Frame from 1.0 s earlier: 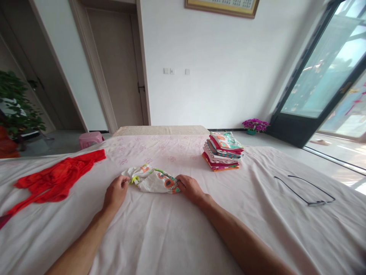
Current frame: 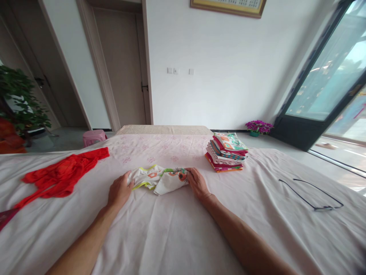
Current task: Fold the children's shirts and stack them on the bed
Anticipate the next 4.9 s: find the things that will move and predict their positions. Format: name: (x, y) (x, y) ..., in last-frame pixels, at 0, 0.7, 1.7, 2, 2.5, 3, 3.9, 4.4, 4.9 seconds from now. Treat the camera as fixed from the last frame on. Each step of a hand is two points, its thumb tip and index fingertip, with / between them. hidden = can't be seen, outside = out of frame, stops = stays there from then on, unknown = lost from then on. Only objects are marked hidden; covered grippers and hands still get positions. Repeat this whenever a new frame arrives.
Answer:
white printed children's shirt with lime trim: (159, 180) (152, 186) (155, 190) (156, 191) (159, 192) (160, 180) (160, 182) (161, 182) (161, 170)
left hand: (131, 181)/(130, 172) (118, 179)/(122, 177) (142, 184)/(143, 175) (138, 186)/(142, 183) (141, 187)/(144, 181) (130, 181)/(131, 179) (132, 177)/(130, 173) (138, 185)/(140, 180) (116, 161)/(112, 154)
right hand: (189, 174)/(184, 172) (186, 182)/(181, 181) (181, 200)/(169, 201) (180, 203)/(170, 203) (180, 188)/(177, 178) (197, 170)/(195, 170) (197, 183)/(189, 176) (197, 170)/(195, 169) unknown

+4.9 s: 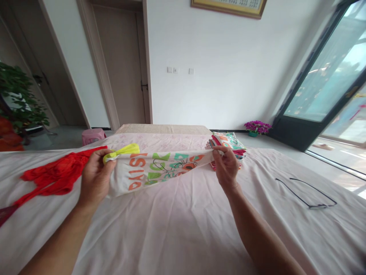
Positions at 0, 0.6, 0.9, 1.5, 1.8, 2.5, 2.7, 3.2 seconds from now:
white printed children's shirt with lime trim: (160, 168) (161, 171) (161, 175) (160, 180) stops
left hand: (117, 159)/(112, 152) (131, 152)/(129, 146) (139, 172)/(139, 170) (115, 209)/(124, 211) (107, 215)/(121, 210) (109, 199)/(115, 195) (109, 196)/(112, 189) (109, 196)/(109, 188)

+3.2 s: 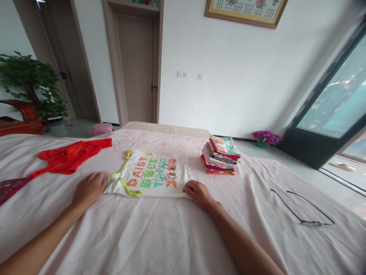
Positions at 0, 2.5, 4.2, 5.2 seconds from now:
white printed children's shirt with lime trim: (150, 174) (150, 174) (155, 174) (151, 185)
right hand: (186, 188)/(185, 193) (187, 191)/(185, 192) (184, 154)/(186, 157) (186, 177)/(187, 178)

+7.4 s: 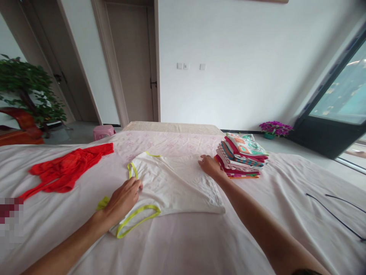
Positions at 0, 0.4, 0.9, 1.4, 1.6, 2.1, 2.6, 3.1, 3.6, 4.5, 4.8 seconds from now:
left hand: (135, 192)/(141, 191) (130, 196)/(135, 200) (134, 179)/(135, 183) (130, 163)/(129, 166) (130, 166)/(128, 165) (143, 178)/(144, 179) (132, 180)/(134, 179) (130, 198)/(126, 200) (132, 197)/(133, 188) (116, 208)/(127, 198) (112, 217)/(125, 216)
right hand: (201, 161)/(202, 158) (199, 156)/(200, 157) (202, 158)/(202, 158) (202, 160)/(201, 158) (202, 160)/(201, 158) (202, 160)/(201, 159) (202, 168)/(201, 160) (198, 209)/(195, 205) (206, 208)/(196, 207) (210, 219)/(201, 215) (210, 211)/(204, 213)

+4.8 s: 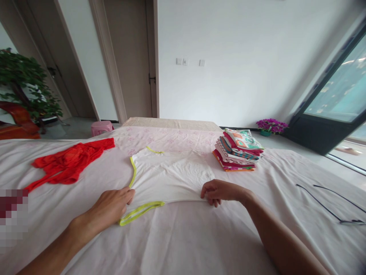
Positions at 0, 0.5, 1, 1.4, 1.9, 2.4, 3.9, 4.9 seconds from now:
left hand: (119, 205)/(130, 204) (142, 174)/(142, 179) (143, 151)/(137, 152) (140, 149)/(138, 147) (156, 162)/(152, 153) (152, 167)/(147, 157) (152, 170)/(151, 160) (151, 194)/(157, 180)
right hand: (209, 199)/(203, 201) (211, 173)/(210, 166) (205, 171)/(206, 164) (205, 171)/(204, 170) (204, 172)/(201, 167) (192, 160)/(193, 154) (189, 150)/(191, 147) (181, 184)/(181, 171)

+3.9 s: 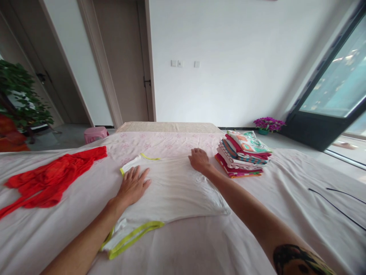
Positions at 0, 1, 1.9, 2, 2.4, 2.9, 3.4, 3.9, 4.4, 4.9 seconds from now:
white printed children's shirt with lime trim: (168, 190) (168, 190) (165, 192) (165, 191) (167, 187) (169, 188) (171, 181) (168, 176) (168, 176) (167, 191)
left hand: (149, 181)/(147, 170) (148, 214)/(154, 194) (109, 231)/(117, 228) (119, 210)/(123, 208) (137, 194)/(143, 184) (127, 217)/(134, 212) (127, 200)/(131, 198) (131, 183)/(132, 180) (125, 194)/(136, 191) (142, 208)/(144, 201)
right hand: (190, 156)/(192, 152) (183, 198)/(182, 181) (197, 194)/(194, 181) (197, 193)/(194, 181) (198, 193)/(194, 181) (203, 207)/(204, 205) (220, 190)/(214, 190) (205, 169)/(205, 165) (214, 183)/(205, 183) (209, 188)/(200, 179)

